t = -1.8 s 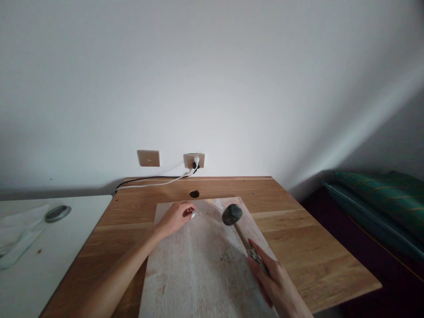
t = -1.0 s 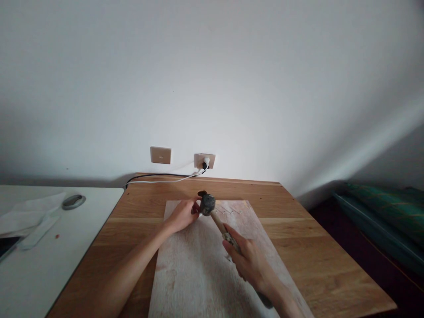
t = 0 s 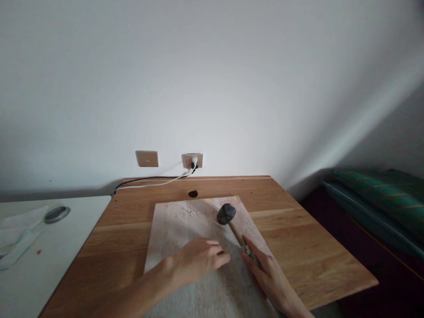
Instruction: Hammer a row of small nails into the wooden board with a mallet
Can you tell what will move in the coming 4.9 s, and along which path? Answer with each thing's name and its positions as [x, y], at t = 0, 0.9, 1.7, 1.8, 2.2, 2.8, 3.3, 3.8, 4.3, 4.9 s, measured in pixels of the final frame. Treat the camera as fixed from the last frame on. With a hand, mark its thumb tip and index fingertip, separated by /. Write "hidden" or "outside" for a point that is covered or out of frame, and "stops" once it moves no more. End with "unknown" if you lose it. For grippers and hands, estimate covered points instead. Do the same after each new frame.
black rubber mallet with wooden handle: [239, 238] [239, 238] [237, 238] [233, 238] [206, 229] [204, 230] [204, 231] [246, 246] stops
left hand: [219, 262]/[221, 268] [181, 210]/[184, 211] [182, 214]/[185, 214] [182, 214]/[184, 214] [178, 215]/[187, 207] [177, 216]/[186, 206] [177, 215]/[186, 207] [221, 252]/[223, 255] [209, 236]/[214, 238] [174, 214]/[176, 215]
right hand: [243, 252]/[239, 239] [245, 252]/[241, 238] [243, 253]/[239, 239] [237, 251]/[235, 237] [206, 237]/[203, 224] [205, 239]/[201, 224] [206, 241]/[201, 226] [252, 261]/[249, 246] stops

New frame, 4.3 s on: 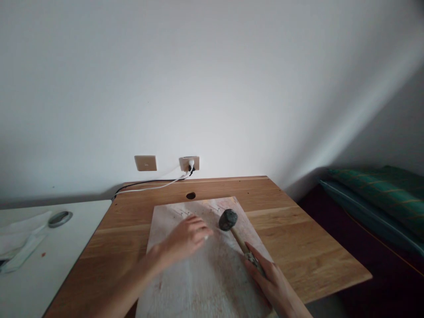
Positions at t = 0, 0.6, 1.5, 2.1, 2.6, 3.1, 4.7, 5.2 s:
black rubber mallet with wooden handle: [241, 244] [243, 246] [204, 232] [192, 232] [193, 232] [192, 233] [221, 252] [221, 252]
left hand: [206, 235]/[211, 237] [172, 216]/[174, 216] [171, 219]/[176, 209] [168, 219]/[176, 208] [168, 219]/[176, 208] [168, 220]/[175, 208] [167, 209]/[168, 210] [178, 214]/[180, 214]
right hand: [247, 259]/[244, 245] [246, 259]/[243, 246] [203, 241]/[205, 229] [191, 240]/[191, 229] [192, 241]/[191, 229] [191, 241]/[190, 230] [205, 284]/[202, 272] [217, 270]/[209, 266]

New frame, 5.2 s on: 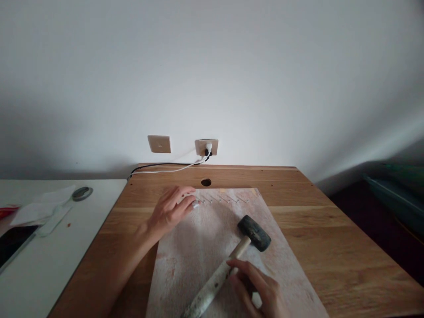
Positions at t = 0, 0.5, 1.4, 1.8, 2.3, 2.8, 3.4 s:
left hand: [193, 202]/[195, 202] [222, 253]/[222, 269] [249, 261]/[231, 251] [254, 269]/[231, 261] [251, 263]/[230, 265] [253, 270]/[241, 265] [248, 257]/[250, 254]
right hand: [237, 273]/[226, 264] [259, 287]/[251, 272] [251, 271]/[245, 281] [254, 273]/[247, 281] [249, 265]/[243, 274] [265, 259]/[261, 265] [295, 280]/[286, 288]

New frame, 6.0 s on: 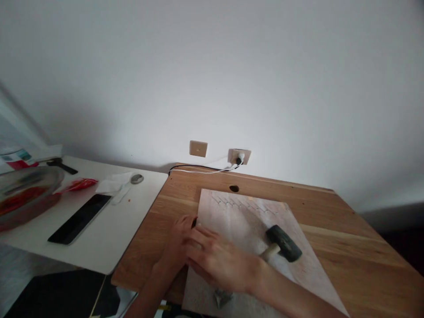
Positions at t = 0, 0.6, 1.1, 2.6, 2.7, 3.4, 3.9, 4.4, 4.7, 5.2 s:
pale wooden board: [250, 245] [275, 251] [333, 253] [344, 254] [344, 255] [319, 257] [255, 240] [258, 243] stops
right hand: [191, 260]/[181, 257] [294, 292]/[282, 262] [372, 287]/[353, 262] outside outside outside [366, 309]/[358, 298] [293, 204]/[289, 205] [284, 202]/[284, 207] [280, 205]/[286, 212]

